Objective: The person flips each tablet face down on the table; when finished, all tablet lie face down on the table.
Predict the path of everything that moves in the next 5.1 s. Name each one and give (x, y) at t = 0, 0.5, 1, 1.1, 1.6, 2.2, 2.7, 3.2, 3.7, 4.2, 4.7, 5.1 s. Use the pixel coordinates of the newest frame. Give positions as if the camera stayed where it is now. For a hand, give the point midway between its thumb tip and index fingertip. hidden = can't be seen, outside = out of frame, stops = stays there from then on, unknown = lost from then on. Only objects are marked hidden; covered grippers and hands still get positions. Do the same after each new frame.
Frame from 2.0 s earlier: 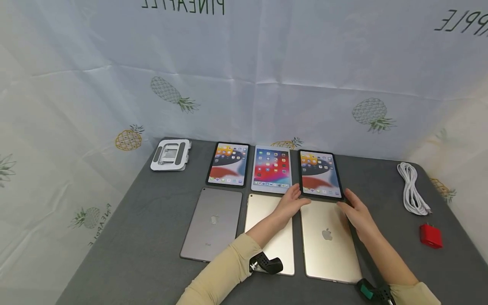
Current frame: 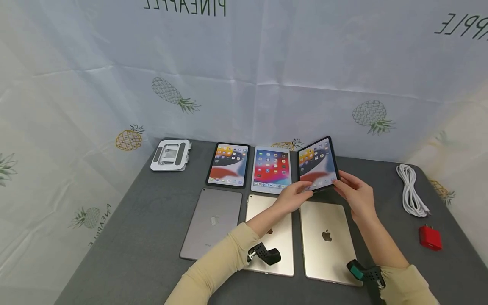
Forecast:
dark gray tablet with black bezel: (317, 164) (308, 157) (302, 156) (300, 157) (298, 164) (308, 171) (317, 174) stops
left hand: (314, 189) (314, 170) (306, 165) (304, 164) (293, 162) (298, 180) (301, 186) (304, 191) (303, 192) (301, 196) (297, 188) (283, 183)
right hand: (339, 177) (319, 170) (305, 177) (305, 180) (316, 183) (331, 188) (342, 191) (341, 194) (339, 193) (340, 195) (338, 190) (322, 184)

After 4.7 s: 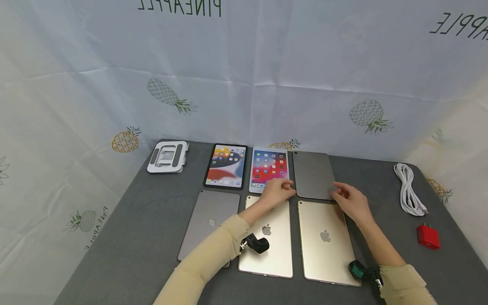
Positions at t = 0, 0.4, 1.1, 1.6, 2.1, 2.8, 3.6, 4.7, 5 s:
gold tablet with white bezel: (270, 171) (270, 171) (270, 171) (270, 172) (270, 171) (271, 166) (266, 157) (258, 161) (259, 162)
left hand: (295, 189) (281, 184) (254, 179) (254, 183) (254, 184) (260, 189) (274, 169) (258, 163) (255, 164)
right hand: (336, 190) (320, 184) (298, 185) (293, 185) (295, 184) (290, 179) (276, 171) (272, 183) (276, 184)

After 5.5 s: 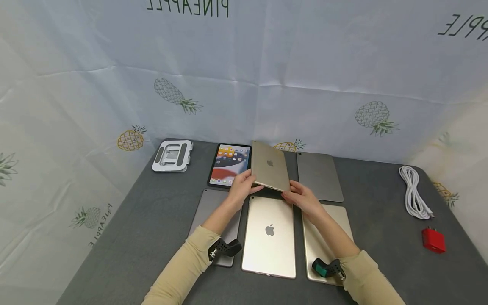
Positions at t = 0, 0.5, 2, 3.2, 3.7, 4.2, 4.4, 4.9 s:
left hand: (258, 173) (253, 181) (255, 185) (211, 174) (211, 176) (214, 179) stops
right hand: (288, 188) (290, 188) (288, 189) (248, 182) (249, 180) (249, 181) (249, 180) (245, 175)

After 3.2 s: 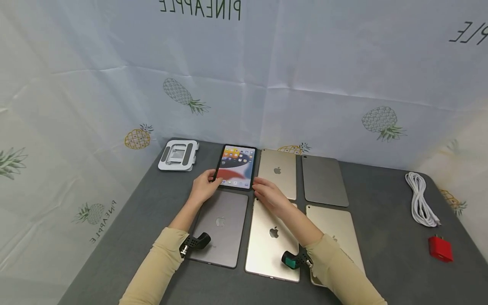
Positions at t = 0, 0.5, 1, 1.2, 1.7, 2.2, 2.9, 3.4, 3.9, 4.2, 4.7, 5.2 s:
dark gray tablet with black bezel: (235, 167) (235, 167) (235, 166) (235, 166) (236, 162) (237, 158) (233, 152) (224, 154) (227, 159) (229, 160) (233, 165) (234, 167)
left hand: (216, 175) (217, 176) (220, 179) (220, 180) (223, 180) (230, 176) (232, 164) (222, 157) (213, 158) (210, 162) (210, 172) (214, 180)
right hand: (254, 184) (255, 181) (254, 182) (254, 182) (250, 176) (246, 170) (234, 168) (234, 175) (242, 182) (244, 182) (247, 179) (248, 182)

